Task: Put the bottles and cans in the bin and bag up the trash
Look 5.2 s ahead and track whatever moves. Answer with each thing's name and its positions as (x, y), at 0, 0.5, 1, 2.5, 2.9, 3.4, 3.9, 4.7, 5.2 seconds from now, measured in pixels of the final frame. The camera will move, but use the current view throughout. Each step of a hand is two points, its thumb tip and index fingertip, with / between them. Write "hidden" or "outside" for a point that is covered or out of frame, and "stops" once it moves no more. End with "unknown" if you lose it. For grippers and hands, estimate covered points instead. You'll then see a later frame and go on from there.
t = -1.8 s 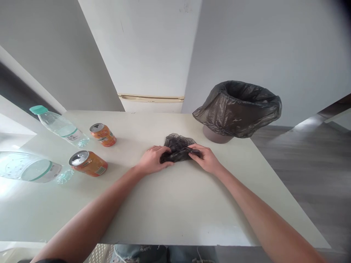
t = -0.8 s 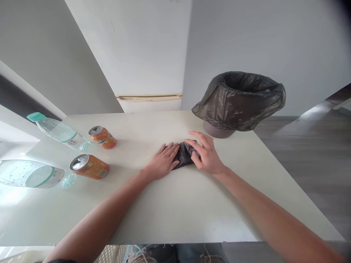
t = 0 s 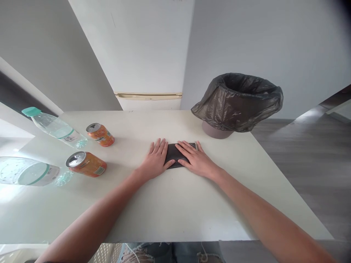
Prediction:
left hand: (174, 160)/(169, 143) (174, 161)/(166, 144) (161, 147)/(163, 146) (170, 155)/(167, 158) (169, 154)/(175, 150) (172, 159)/(177, 155) (172, 158)/(174, 155) (180, 164)/(180, 146) (181, 165)/(179, 147)

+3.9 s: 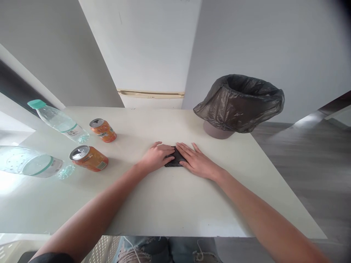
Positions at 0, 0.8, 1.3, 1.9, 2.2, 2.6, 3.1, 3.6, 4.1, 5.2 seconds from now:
folded black plastic bag: (175, 156) (178, 157) (179, 156) (179, 156) (179, 156) (179, 155) (188, 149) (217, 154) (247, 184) (245, 209)
small mauve trash bin: (231, 113) (231, 113) (231, 113) (231, 113) (231, 113) (231, 113) (231, 113) (231, 113) (231, 113) (210, 120)
black bin liner bag: (240, 104) (240, 104) (240, 104) (240, 104) (240, 104) (240, 104) (240, 104) (240, 104) (240, 104) (212, 108)
left hand: (173, 157)/(176, 153) (181, 162)/(182, 145) (182, 163)/(181, 146) (181, 164)/(180, 147) (181, 164)/(181, 147) (176, 154)/(177, 142) (167, 147)/(171, 145) (170, 150)/(171, 146) (172, 148)/(172, 149) (172, 202)/(159, 184)
right hand: (180, 162)/(175, 146) (179, 158)/(174, 143) (180, 157)/(177, 142) (180, 158)/(178, 144) (180, 158)/(178, 144) (181, 156)/(178, 142) (190, 155)/(188, 150) (209, 150)/(213, 141) (229, 165)/(243, 164) (223, 106)/(226, 101)

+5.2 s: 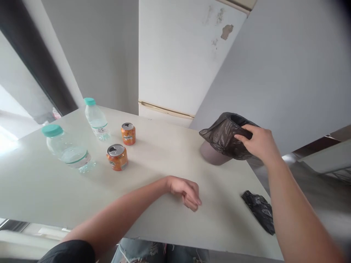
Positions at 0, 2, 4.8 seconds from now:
small mauve trash bin: (224, 143) (190, 150) (190, 150)
black bin liner bag: (228, 134) (190, 139) (190, 139)
clear plastic bottle with teal cap: (70, 151) (219, 122) hidden
clear plastic bottle with teal cap: (97, 121) (97, 121) (229, 99)
left hand: (201, 205)/(183, 189) (197, 218)/(182, 196) (189, 222)/(176, 207)
right hand: (237, 134)/(238, 131) (227, 111)/(236, 101) (256, 92)/(277, 56)

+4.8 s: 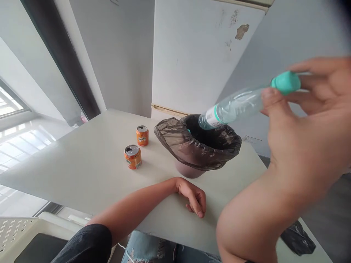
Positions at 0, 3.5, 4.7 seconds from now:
clear plastic bottle with teal cap: (241, 104) (196, 133) (196, 133)
orange soda can: (133, 156) (200, 120) (209, 141)
left hand: (201, 223)/(188, 208) (208, 219)/(197, 207) (220, 187)/(205, 191)
right hand: (269, 98)/(290, 64) (227, 118)/(232, 97) (140, 147)/(134, 143)

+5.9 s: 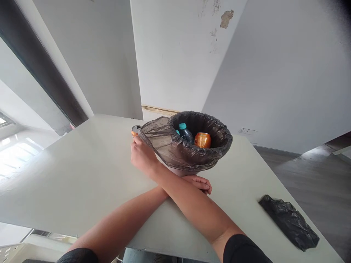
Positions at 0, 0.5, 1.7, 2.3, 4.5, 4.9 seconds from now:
black bin liner bag: (187, 144) (187, 144) (187, 144) (187, 144) (197, 128) (205, 125)
orange soda can: (128, 132) (127, 128) (211, 111) (204, 138) hidden hidden
left hand: (213, 190)/(209, 194) (213, 198)/(210, 200) (218, 199)/(209, 202) (215, 196)/(207, 200) (151, 137)/(148, 132) (175, 122)/(178, 110)

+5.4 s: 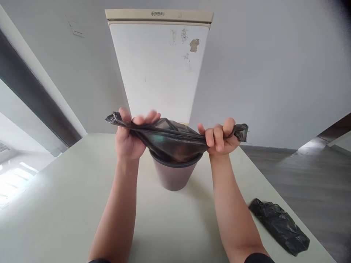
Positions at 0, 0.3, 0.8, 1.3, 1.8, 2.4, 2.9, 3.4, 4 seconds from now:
black bin liner bag: (175, 139) (178, 144) (179, 145) (177, 142) (180, 145) (175, 149) (177, 150) (176, 148) (175, 146)
left hand: (132, 109)/(142, 110) (165, 120)/(172, 133) (185, 132)/(183, 133) (168, 127)/(173, 127) (188, 134)/(183, 138) (168, 140)/(174, 143) (173, 138)/(178, 145) (175, 131)/(170, 147) (166, 126)/(169, 130)
right hand: (207, 127)/(193, 123) (191, 132)/(189, 129) (180, 127)/(186, 131) (176, 143)/(180, 135) (181, 132)/(184, 134) (177, 154)/(180, 147) (194, 145)/(190, 156) (182, 138)/(176, 138) (186, 132)/(186, 139)

